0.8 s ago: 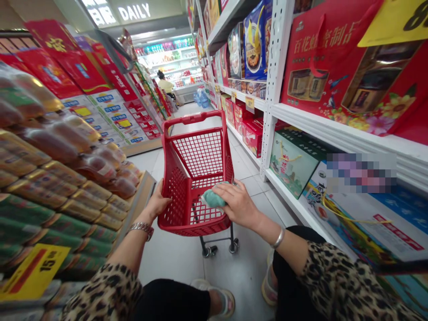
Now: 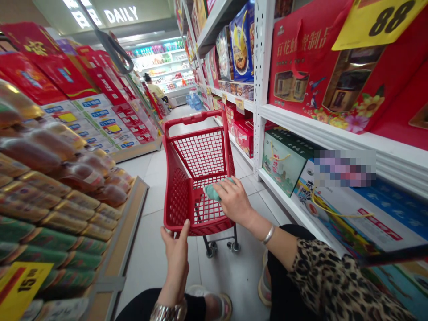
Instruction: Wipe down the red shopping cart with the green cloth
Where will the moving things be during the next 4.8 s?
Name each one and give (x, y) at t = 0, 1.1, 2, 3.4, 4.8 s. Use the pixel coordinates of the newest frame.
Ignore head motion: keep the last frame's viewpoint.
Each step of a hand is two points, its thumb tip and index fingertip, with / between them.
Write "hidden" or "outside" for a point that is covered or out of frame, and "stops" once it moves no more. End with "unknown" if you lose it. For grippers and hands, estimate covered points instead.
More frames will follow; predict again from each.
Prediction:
red shopping cart: (199, 183) (210, 180) (211, 178) (205, 185) (199, 187)
green cloth: (214, 191) (218, 185) (197, 206) (217, 183) (232, 166)
left hand: (184, 219)/(169, 218) (174, 212)/(163, 207) (169, 208)/(161, 199) (159, 214)/(153, 201) (142, 217)/(138, 204)
right hand: (220, 196)/(210, 186) (223, 190)/(215, 179) (205, 207)/(192, 202) (224, 188)/(215, 177) (240, 172)/(228, 165)

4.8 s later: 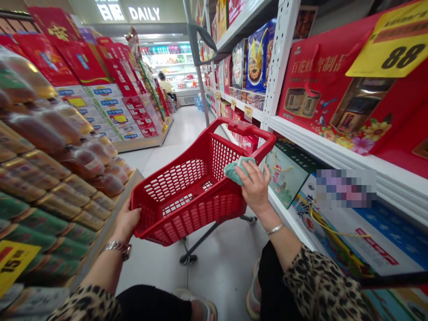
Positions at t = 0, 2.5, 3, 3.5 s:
green cloth: (237, 170) (246, 167) (244, 164) (212, 197)
right hand: (244, 178)/(234, 169) (251, 172)/(247, 160) (245, 170)/(250, 156) (220, 202)/(212, 191)

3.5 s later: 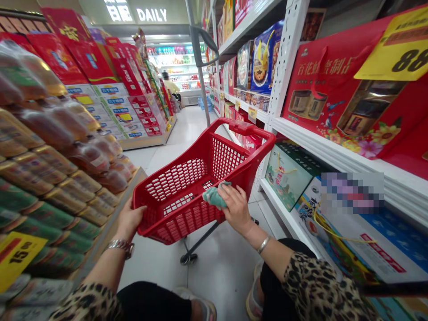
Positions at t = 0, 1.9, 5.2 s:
green cloth: (215, 196) (241, 179) (207, 211)
right hand: (222, 202)/(215, 190) (249, 185)/(242, 174) (207, 215)/(203, 214)

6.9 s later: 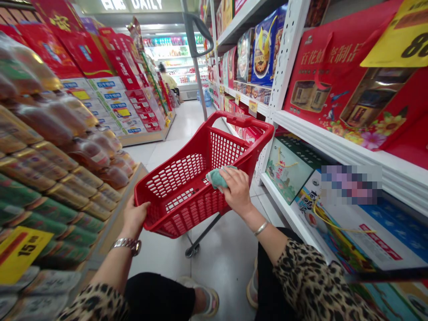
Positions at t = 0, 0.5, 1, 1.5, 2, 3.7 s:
green cloth: (218, 178) (184, 217) (201, 198) (225, 179) (229, 172) (206, 187)
right hand: (222, 183)/(217, 171) (189, 218)/(178, 217) (210, 200)/(197, 196) (233, 181)/(222, 173) (236, 177)/(230, 165) (209, 191)/(204, 181)

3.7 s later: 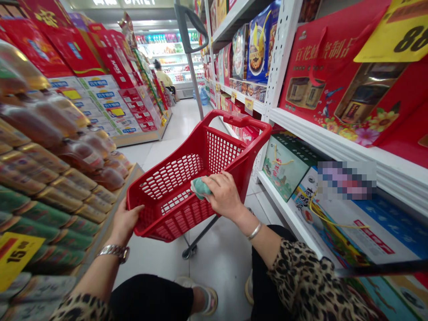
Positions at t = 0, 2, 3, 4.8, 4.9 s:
red shopping cart: (195, 182) hidden (158, 197) (194, 190) (194, 195)
green cloth: (201, 187) (242, 152) (193, 192) (178, 260) (214, 222)
right hand: (204, 191)/(199, 181) (247, 154)/(241, 145) (200, 194)/(194, 188) (193, 258)/(175, 239) (222, 227)/(213, 203)

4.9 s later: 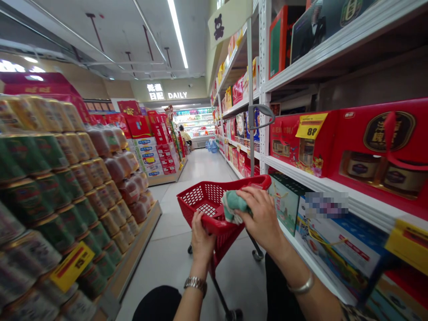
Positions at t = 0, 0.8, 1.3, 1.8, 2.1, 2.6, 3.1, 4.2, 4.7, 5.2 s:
red shopping cart: (217, 210) (228, 213) (226, 215) (224, 218) (223, 217) (221, 217) hidden (220, 219) (221, 219) hidden
green cloth: (233, 205) (201, 236) (223, 229) (259, 210) (261, 210) (237, 221) (194, 247) (264, 209) (270, 203) (257, 210)
left hand: (209, 229)/(202, 213) (198, 224)/(195, 211) (202, 226)/(192, 211) (200, 226)/(190, 212) (200, 226)/(190, 212) (195, 227)/(184, 211) unknown
right hand: (237, 209)/(233, 195) (205, 245)/(196, 229) (230, 229)/(221, 217) (265, 211)/(257, 198) (263, 214)/(259, 195) (237, 227)/(233, 208) (195, 252)/(188, 237) (265, 211)/(262, 196) (269, 207)/(267, 191) (255, 217)/(253, 201)

